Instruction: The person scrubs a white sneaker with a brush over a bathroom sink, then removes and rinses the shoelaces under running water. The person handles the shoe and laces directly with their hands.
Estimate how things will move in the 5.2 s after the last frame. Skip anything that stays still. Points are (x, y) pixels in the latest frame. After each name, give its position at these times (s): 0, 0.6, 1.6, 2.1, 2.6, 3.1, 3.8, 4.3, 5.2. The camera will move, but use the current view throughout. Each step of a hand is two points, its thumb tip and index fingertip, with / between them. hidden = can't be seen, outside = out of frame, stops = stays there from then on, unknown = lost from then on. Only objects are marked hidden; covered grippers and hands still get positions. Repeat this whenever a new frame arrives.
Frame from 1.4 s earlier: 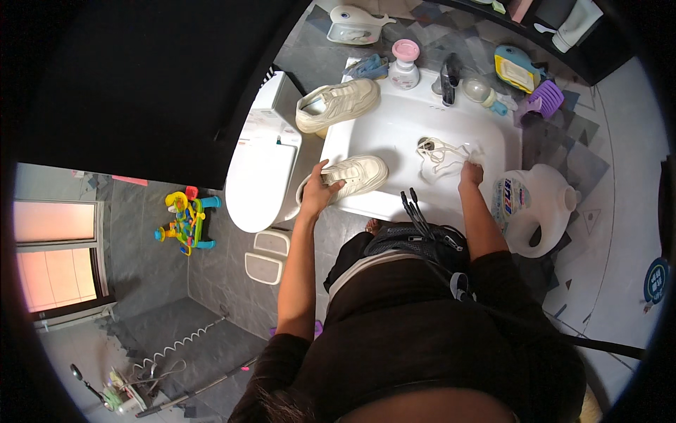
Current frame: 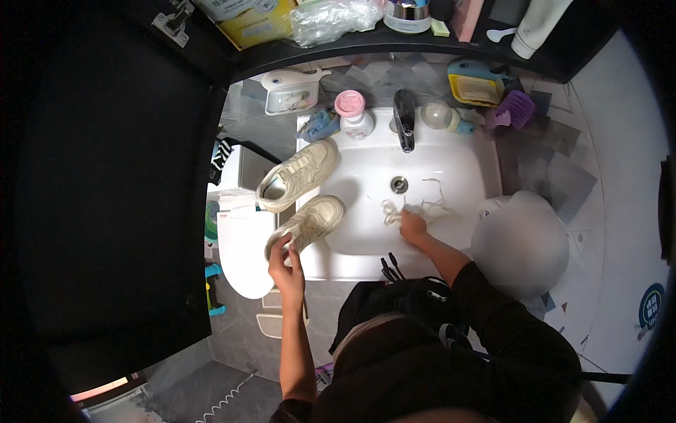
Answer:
white shoelaces: (404, 210) (400, 187) (373, 168) (404, 130) (383, 204) (405, 141) (405, 110) (430, 109) (419, 165)
white sneaker: (308, 225) (314, 248) stops
left hand: (292, 245)/(289, 236) (406, 203)/(407, 193) (358, 180)/(354, 173) (312, 175)/(326, 183) (381, 167)/(382, 185) (370, 173)/(383, 183) (293, 147)/(298, 159) (373, 161)/(368, 131) (414, 142)/(413, 161)
right hand: (399, 224)/(404, 216) (400, 189)/(397, 184) (392, 177)/(384, 177) (494, 103)/(477, 108) (383, 165)/(395, 184) (442, 89)/(452, 115) (457, 100)/(483, 122) (437, 49)/(418, 74) (400, 195)/(398, 132)

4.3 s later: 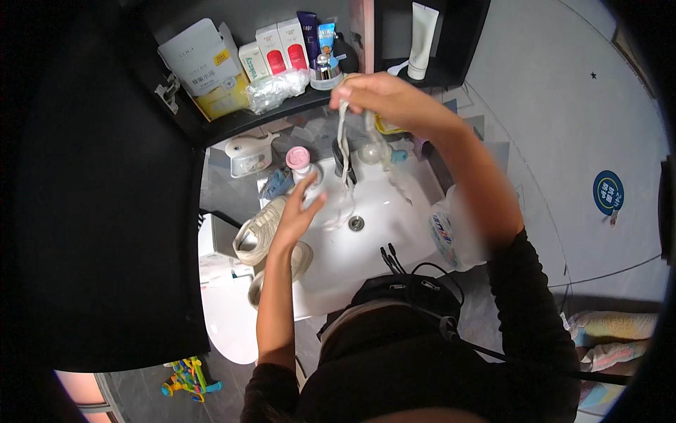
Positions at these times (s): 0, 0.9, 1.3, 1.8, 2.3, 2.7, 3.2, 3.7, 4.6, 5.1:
white shoelaces: (345, 132) (359, 186) (358, 212) (376, 210) (380, 216) (361, 234) (350, 255) (374, 293) (415, 295) (420, 249)
left hand: (323, 195)/(315, 174) (350, 170)/(354, 186) (332, 177)/(337, 187) (393, 247)/(392, 238) (466, 290)/(469, 275) (482, 334)/(481, 330) (488, 350)/(493, 353) (349, 338)/(343, 334) (358, 339)/(355, 334) (379, 249)/(384, 247)
right hand: (339, 92)/(334, 113) (348, 211)/(336, 165) (351, 217)/(343, 217) (365, 213)/(367, 218) (370, 224)/(375, 226) (352, 238)/(353, 241) (350, 269)/(354, 273) (380, 302)/(380, 301) (419, 309)/(417, 305) (415, 259)/(416, 262)

